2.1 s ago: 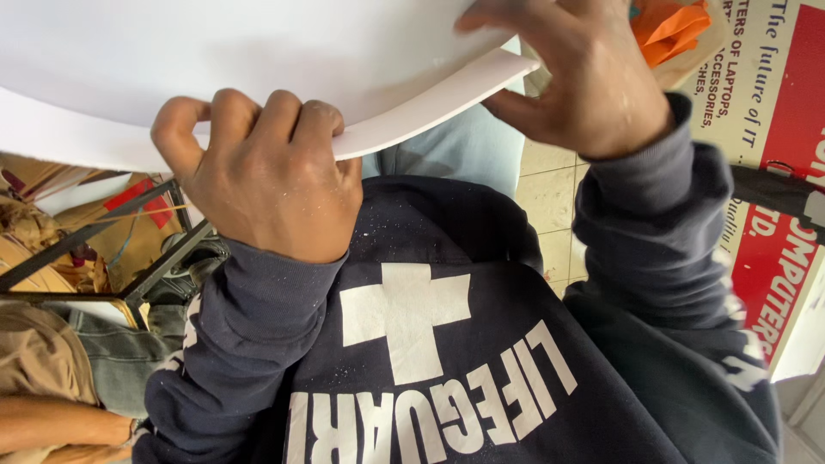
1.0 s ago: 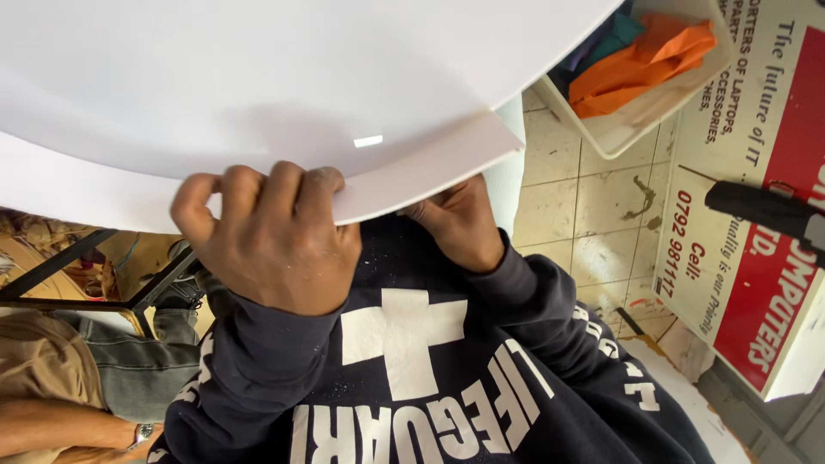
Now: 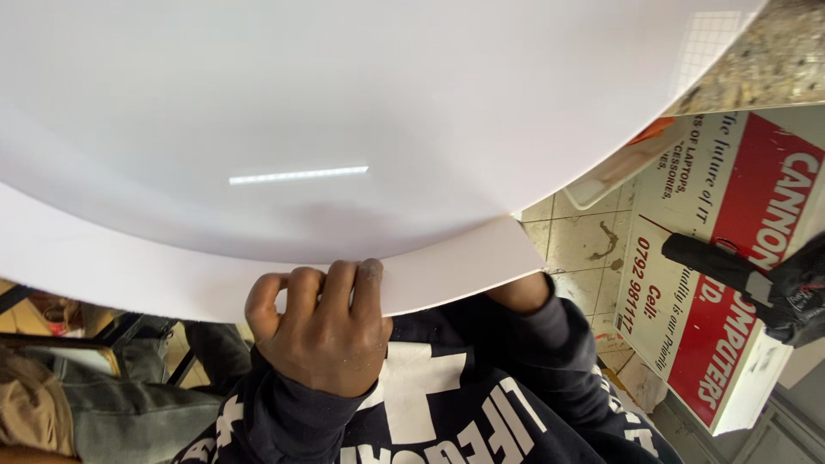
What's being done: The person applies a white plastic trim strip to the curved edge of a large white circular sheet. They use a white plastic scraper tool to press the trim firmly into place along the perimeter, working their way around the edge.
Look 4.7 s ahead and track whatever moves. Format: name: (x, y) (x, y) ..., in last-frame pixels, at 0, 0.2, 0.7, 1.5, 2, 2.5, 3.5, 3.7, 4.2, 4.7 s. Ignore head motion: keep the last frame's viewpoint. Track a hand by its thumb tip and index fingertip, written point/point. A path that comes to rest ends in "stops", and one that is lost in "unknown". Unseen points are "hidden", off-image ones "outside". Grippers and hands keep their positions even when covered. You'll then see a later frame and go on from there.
large white circular sheet: (335, 103) (293, 33) stops
white plastic trim strip: (290, 290) (294, 288) (294, 304) (229, 295) (214, 295) (215, 294) (222, 296) (221, 294) (229, 293) (231, 298)
translucent glue bottle with long nozzle: hidden hidden outside (551, 201) (451, 223) (456, 220) (630, 190) outside outside hidden
left hand: (320, 301)/(364, 285) (331, 305)/(370, 291) (366, 296)/(398, 277) (341, 304)/(378, 288) (340, 301)/(373, 293) (339, 306)/(374, 293) (336, 311)/(372, 289) (335, 311)/(370, 296) (346, 300)/(369, 295) (362, 286)/(375, 283)
right hand: (472, 239)/(472, 216) (605, 201)/(591, 211) outside (541, 224)/(521, 180) (424, 256)/(409, 217) (429, 253)/(414, 212) (548, 217)/(534, 174) (740, 111)/(782, 1) (732, 22)/(788, 42) (526, 278)/(502, 225)

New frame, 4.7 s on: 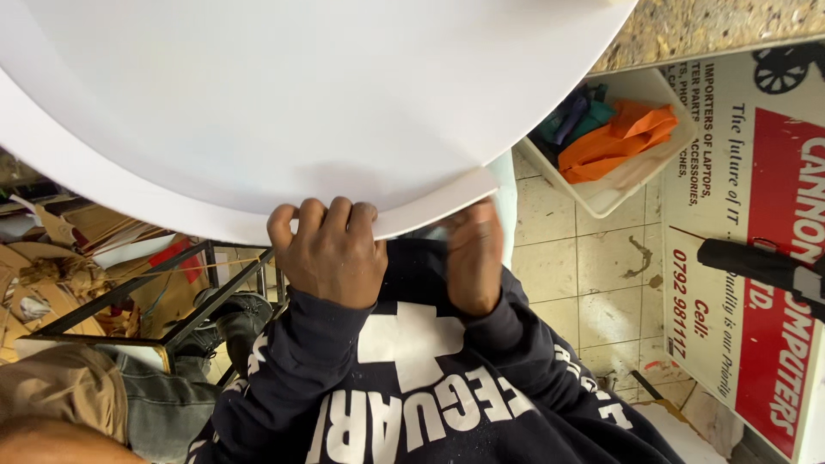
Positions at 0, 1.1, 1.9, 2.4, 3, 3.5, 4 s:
large white circular sheet: (303, 77) (286, 36) (309, 22) (312, 25) outside (288, 32) outside
white plastic trim strip: (251, 228) (204, 219) (219, 229) (219, 221) (200, 211) (206, 262) (215, 212)
left hand: (356, 228)/(366, 223) (300, 222)/(290, 227) (284, 233)/(275, 253) (317, 291)/(259, 234) (92, 150)/(104, 186) (129, 236)/(157, 254) (169, 219)/(190, 219)
right hand: (493, 212)/(473, 177) (417, 214)/(406, 195) (484, 206)/(452, 203) (492, 208)/(460, 209) (496, 208)/(456, 197) (504, 209)/(458, 208) (552, 54)/(495, 93)

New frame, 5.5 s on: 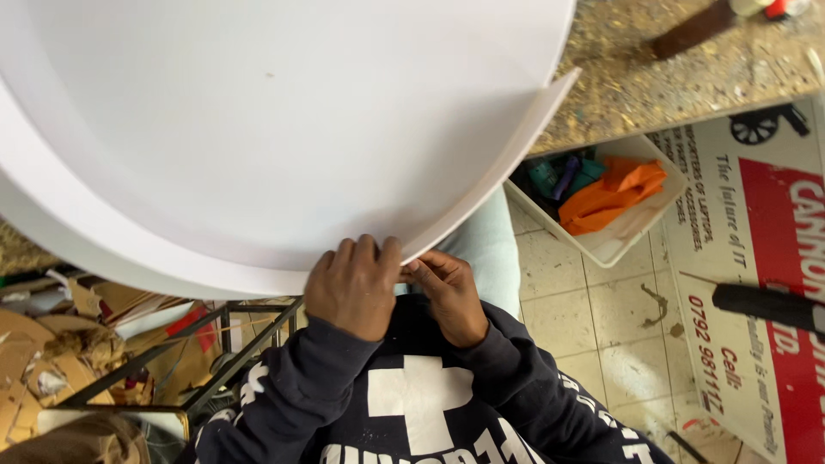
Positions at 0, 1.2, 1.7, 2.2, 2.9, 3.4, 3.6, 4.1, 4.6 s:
large white circular sheet: (277, 97) (303, 157) (306, 179) (310, 184) (316, 120) stops
white plastic trim strip: (277, 281) (307, 281) (321, 281) (327, 280) (337, 283) (337, 278) (330, 281) (325, 278) (321, 281)
translucent glue bottle with long nozzle: hidden hidden hidden hidden hidden hidden hidden outside (351, 101)
left hand: (388, 269)/(385, 265) (354, 275)/(380, 278) (376, 265)/(376, 284) (376, 262)/(377, 283) (369, 271)/(381, 289) (368, 264)/(387, 282) (365, 267)/(391, 285) (367, 268)/(391, 277) (369, 267)/(391, 273)
right hand: (408, 263)/(397, 256) (474, 197)/(471, 209) (471, 178)/(475, 202) (465, 183)/(475, 203) (657, 167)/(648, 193) (630, 32)/(652, 3) unknown

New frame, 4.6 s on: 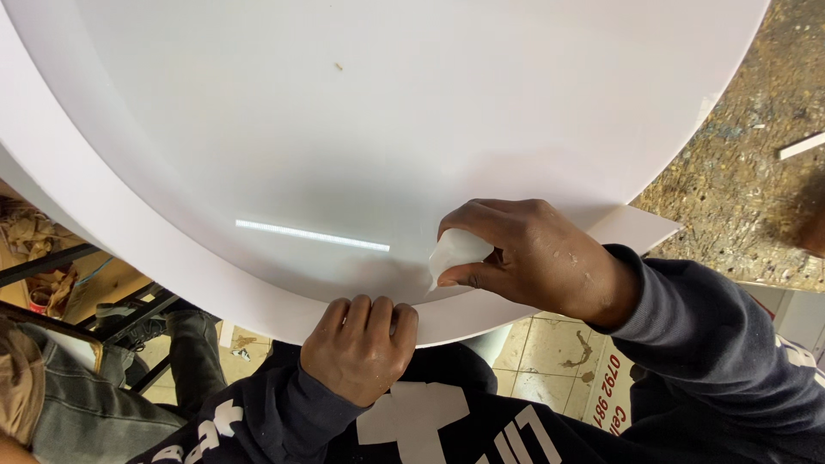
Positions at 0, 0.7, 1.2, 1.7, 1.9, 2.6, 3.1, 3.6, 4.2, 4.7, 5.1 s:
translucent glue bottle with long nozzle: (460, 254) (468, 250) (499, 234) (544, 220) (489, 241) (771, 152) (746, 211) hidden hidden hidden hidden
left hand: (367, 324)/(388, 336) (367, 324)/(386, 336) (365, 324)/(386, 336) (366, 323)/(386, 338) (369, 318)/(385, 335) (358, 327)/(379, 346) (354, 325)/(375, 348) (383, 312)/(386, 345) (385, 317)/(389, 338) (386, 312)/(387, 335) (379, 313)/(385, 342)
right hand: (443, 288)/(448, 245) (445, 297)/(443, 251) (471, 291)/(471, 251) (509, 273)/(501, 223) (460, 287)/(453, 240) (758, 172)/(818, 129) (722, 193)/outside (436, 293)/(432, 277) (423, 290)/(422, 272) (411, 298)/(414, 281) (410, 301)/(412, 285)

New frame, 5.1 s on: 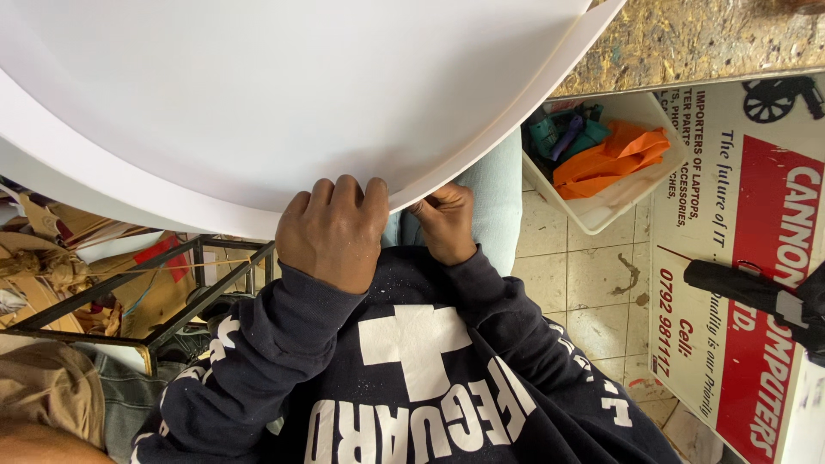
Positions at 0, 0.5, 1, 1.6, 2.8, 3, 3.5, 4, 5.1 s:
large white circular sheet: (277, 71) (289, 72) (305, 66) (312, 57) outside outside (309, 2) outside outside
white plastic trim strip: (284, 226) (273, 229) (281, 244) (267, 239) (309, 247) (309, 255) (285, 268) (285, 245) (319, 168)
left hand: (356, 197)/(369, 222) (306, 209)/(311, 235) (222, 237)/(210, 243) (149, 222)/(137, 235) outside/(11, 202) (32, 158)/(85, 212) (91, 222)/(118, 215) (112, 222)/(118, 226) (217, 187)/(183, 175)
right hand: (398, 200)/(396, 185) (360, 241)/(357, 221) (276, 273)/(263, 269) (197, 250)/(195, 266) (556, 191)/(535, 151) (578, 165)/(576, 95) (574, 175)/(643, 137) (522, 220)/(546, 166) (379, 222)/(391, 162)

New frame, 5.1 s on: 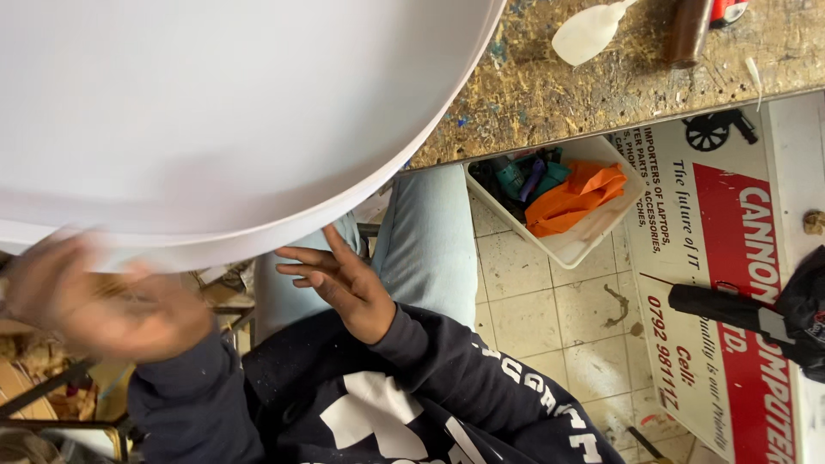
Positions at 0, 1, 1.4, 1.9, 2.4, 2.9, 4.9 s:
large white circular sheet: (193, 90) (210, 128) (232, 118) (227, 116) (233, 122) (232, 121) (235, 87)
white plastic trim strip: (251, 237) (255, 232) (268, 224) (271, 217) (284, 221) (285, 219) (290, 214)
translucent glue bottle with long nozzle: (588, 34) (588, 34) (588, 34) (588, 34) (588, 34) (588, 34) outside
left hand: (137, 267)/(100, 260) (326, 206)/(325, 214) (329, 204)/(328, 212) (321, 200)/(333, 201) (343, 200)/(346, 204) (345, 194)/(349, 202) (317, 200)/(350, 207)
right hand: (316, 282)/(323, 225) (392, 221)/(388, 211) (413, 164)/(413, 115) (409, 123)/(427, 130) (417, 101)/(432, 116) (416, 101)/(435, 116) (523, 3)/outside

